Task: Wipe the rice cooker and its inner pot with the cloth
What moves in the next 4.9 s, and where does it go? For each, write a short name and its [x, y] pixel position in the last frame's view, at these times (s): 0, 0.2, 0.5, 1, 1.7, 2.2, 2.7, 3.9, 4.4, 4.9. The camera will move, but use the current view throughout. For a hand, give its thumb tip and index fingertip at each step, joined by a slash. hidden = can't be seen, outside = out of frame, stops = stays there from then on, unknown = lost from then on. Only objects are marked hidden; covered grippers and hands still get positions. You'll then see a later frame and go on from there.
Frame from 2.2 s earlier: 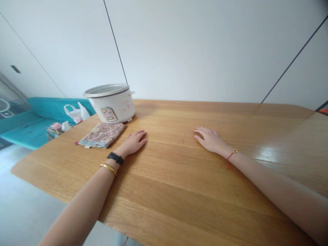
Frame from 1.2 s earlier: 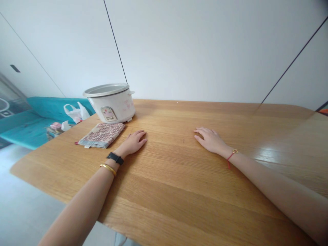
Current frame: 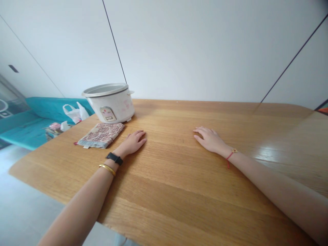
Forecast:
white rice cooker body: [112, 107] [112, 107] [112, 107] [112, 107] [112, 107] [115, 105] [155, 103] [176, 101] stops
silver metal inner pot: [106, 89] [106, 89] [106, 89] [106, 89] [106, 89] [110, 89] [153, 86] [173, 85] [173, 85] [173, 79]
red and white checkered cloth: [101, 135] [101, 135] [101, 135] [101, 135] [101, 135] [101, 135] [101, 135] [125, 134] [184, 136] [184, 136]
left hand: [146, 139]/[145, 134] [146, 139]/[145, 133] [146, 139]/[145, 133] [146, 139]/[145, 134] [135, 121]/[129, 111] [115, 99]/[105, 102] [164, 95]/[159, 96] [142, 129]/[139, 133] [164, 88]/[158, 90] [166, 80]/[160, 78]
right hand: [195, 135]/[193, 132] [195, 136]/[193, 132] [195, 135]/[193, 132] [195, 135]/[193, 132] [195, 135]/[192, 132] [196, 135]/[192, 132] [196, 135]/[192, 132] [194, 135]/[190, 130] [190, 110]/[193, 107] [191, 72]/[192, 71]

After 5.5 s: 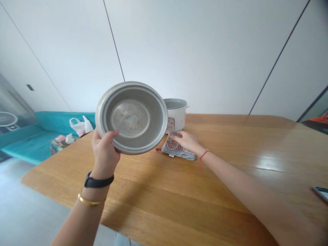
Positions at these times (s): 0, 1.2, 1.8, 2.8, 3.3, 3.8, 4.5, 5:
silver metal inner pot: [132, 118] [167, 142] [163, 139] [165, 139] [162, 138] [175, 146] [169, 142] [160, 141]
red and white checkered cloth: [178, 146] [154, 158] [150, 157] [169, 161] [156, 158] [169, 122] [169, 128] [165, 149]
left hand: [120, 129]/[112, 124] [150, 150]/[149, 146] [148, 142]/[145, 138] [150, 134]/[150, 123] [150, 151]/[145, 143] [153, 152]/[154, 141] [153, 149]/[151, 140] [144, 147]/[140, 141]
right hand: [170, 135]/[174, 133] [146, 155]/[143, 152] [152, 180]/[152, 158] [173, 172]/[165, 158] [155, 170]/[158, 161] [175, 126]/[171, 132] [167, 138]/[165, 136] [171, 143]/[173, 149]

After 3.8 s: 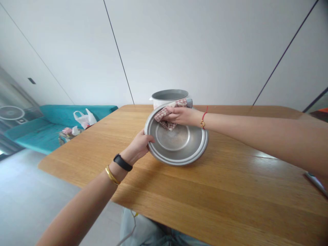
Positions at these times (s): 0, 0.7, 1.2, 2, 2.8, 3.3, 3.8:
silver metal inner pot: [176, 135] [170, 132] [161, 131] [163, 136] [155, 126] [148, 117] [137, 104]
red and white checkered cloth: [170, 113] [170, 120] [166, 139] [195, 126] [193, 129] [192, 131] [134, 126]
left hand: [154, 141]/[156, 131] [155, 139]/[152, 130] [146, 136]/[142, 131] [164, 159]/[162, 156] unknown
right hand: [175, 117]/[172, 123] [168, 129]/[166, 127] [172, 133]/[174, 138] [187, 126]/[187, 120] unknown

